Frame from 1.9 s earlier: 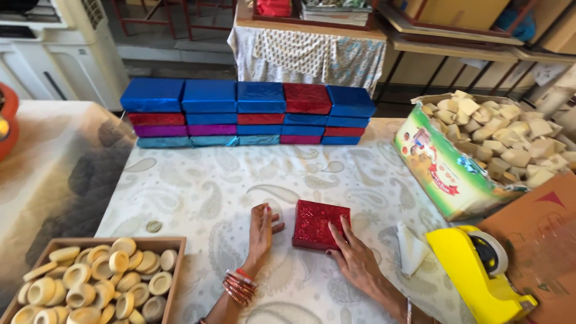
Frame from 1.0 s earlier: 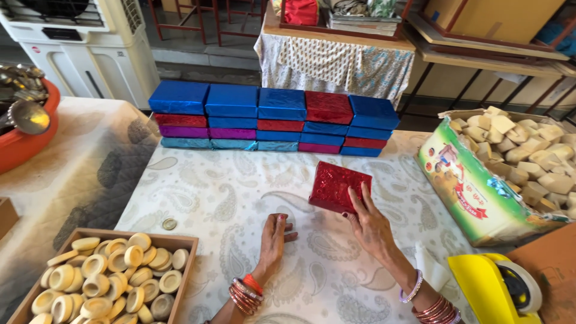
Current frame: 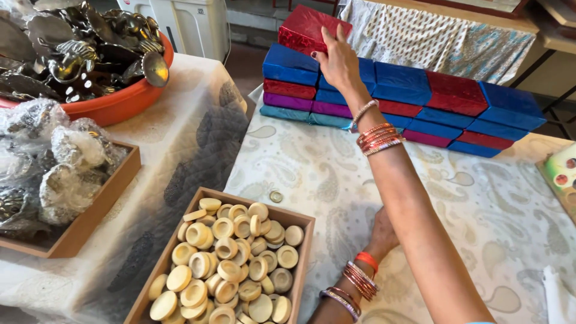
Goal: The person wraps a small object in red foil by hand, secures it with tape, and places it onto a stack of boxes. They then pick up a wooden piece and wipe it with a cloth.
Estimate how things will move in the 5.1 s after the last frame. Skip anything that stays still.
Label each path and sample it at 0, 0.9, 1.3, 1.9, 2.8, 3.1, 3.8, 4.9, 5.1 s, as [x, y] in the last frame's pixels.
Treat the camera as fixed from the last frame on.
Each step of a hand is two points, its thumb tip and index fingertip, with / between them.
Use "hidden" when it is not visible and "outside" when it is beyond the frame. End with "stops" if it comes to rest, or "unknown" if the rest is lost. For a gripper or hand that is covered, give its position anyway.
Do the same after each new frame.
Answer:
red foil-wrapped box: [312, 31] [297, 50] [290, 49] [488, 181] [548, 187] [548, 187] [548, 187] [540, 166] [544, 163]
left hand: [417, 221]/[409, 206] [366, 204]/[361, 195] [377, 201]/[376, 197] [405, 218]/[409, 220] [398, 222]/[401, 223] stops
right hand: [313, 55]/[325, 25] [299, 70]/[308, 44] [290, 73]/[296, 44] [483, 207]/[491, 182] [435, 174]/[425, 153] [380, 165]/[363, 143] [480, 187]/[485, 162] [530, 184]/[524, 164] [554, 184]/[530, 165]

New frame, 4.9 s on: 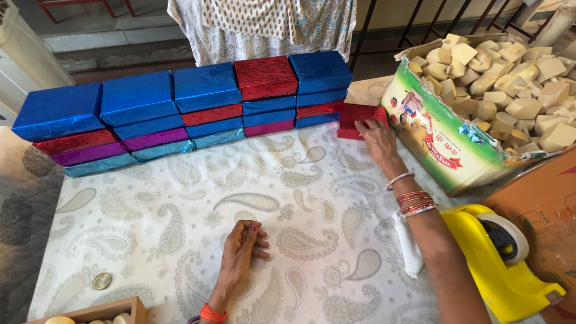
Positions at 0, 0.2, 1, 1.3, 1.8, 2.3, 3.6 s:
red foil-wrapped box: [362, 121] [361, 119] [360, 104] [362, 101] [359, 99] [358, 98] [355, 106]
right hand: [368, 135]/[358, 120] [382, 130]/[360, 120] [368, 113]/[356, 104] [368, 111]/[356, 103] [366, 109]/[354, 102] [364, 109]/[353, 102] [343, 137]/[348, 113]

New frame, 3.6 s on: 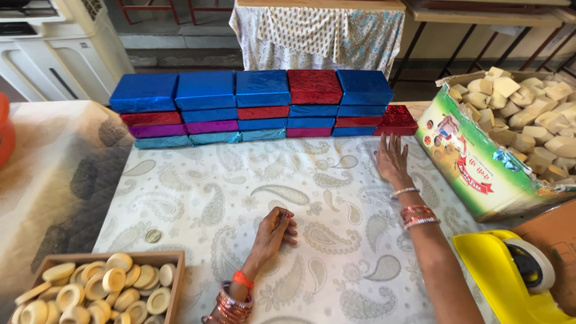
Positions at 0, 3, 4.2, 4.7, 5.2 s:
left hand: [287, 217]/[292, 217] [240, 153]/[227, 141] [307, 153]/[308, 134] [342, 153]/[338, 135] [340, 157]/[331, 143]
right hand: [376, 152]/[384, 130] [315, 291]/[309, 297] unknown

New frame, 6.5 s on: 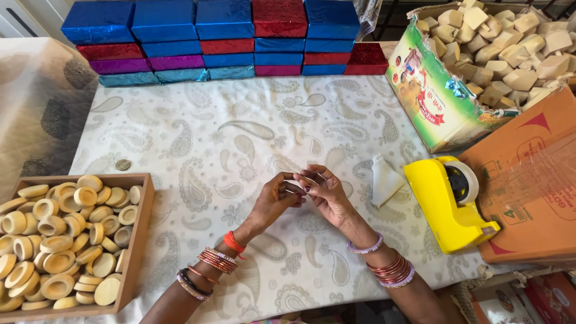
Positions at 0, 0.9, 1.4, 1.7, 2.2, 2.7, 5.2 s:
left hand: [299, 195]/[299, 179] [294, 200]/[298, 190] [294, 207]/[298, 202] [300, 206]/[301, 205] [308, 212]/[303, 201] [287, 227]/[289, 206] [243, 229]/[253, 230]
right hand: [310, 189]/[310, 168] [327, 166]/[329, 151] [289, 159]/[287, 150] [209, 289]/[196, 287] [237, 290]/[204, 252] [258, 245]/[244, 207] [471, 95]/[530, 75]

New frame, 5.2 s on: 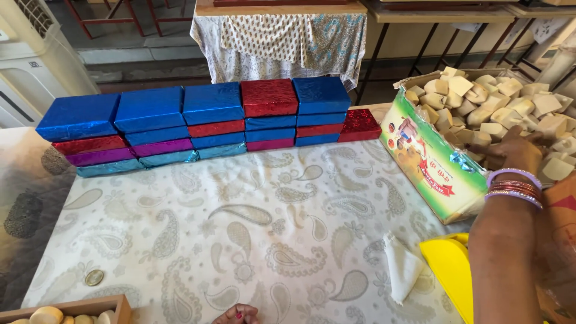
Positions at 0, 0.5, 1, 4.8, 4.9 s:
red foil-wrapped box: [359, 125] [359, 125] [359, 125] [366, 169] [364, 169]
right hand: [469, 149]/[523, 127] [477, 152]/[533, 133] [471, 151]/[524, 124] [352, 155]/[356, 142] [366, 183]/[361, 140]

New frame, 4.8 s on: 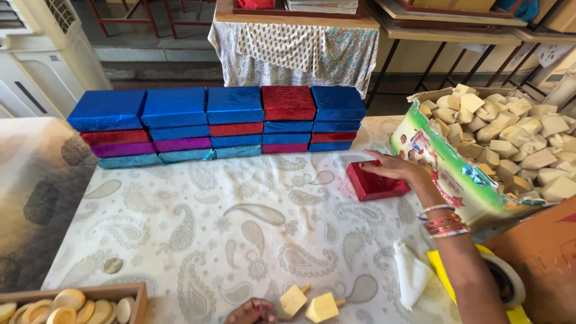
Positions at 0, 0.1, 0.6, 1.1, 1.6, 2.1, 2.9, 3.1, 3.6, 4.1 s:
red foil-wrapped box: [377, 180] [376, 180] [368, 187] [350, 201] [306, 196] [306, 192] [139, 77] [135, 85] [125, 87] [126, 88]
left hand: [259, 308]/[269, 305] [261, 304]/[271, 302] [269, 303]/[278, 301] [272, 307]/[281, 304] [279, 314]/[286, 311] [278, 315]/[285, 312] [291, 303]/[299, 296] [289, 308]/[301, 295] [297, 307]/[304, 302] [297, 306]/[305, 301]
right hand: [364, 165]/[368, 153] [377, 195]/[373, 151] [379, 212]/[374, 163] [340, 233]/[347, 193] [317, 224]/[305, 204] [324, 212]/[320, 194] [163, 97]/[155, 77] [156, 101]/[147, 83] [150, 102]/[136, 83] [150, 101]/[136, 82]

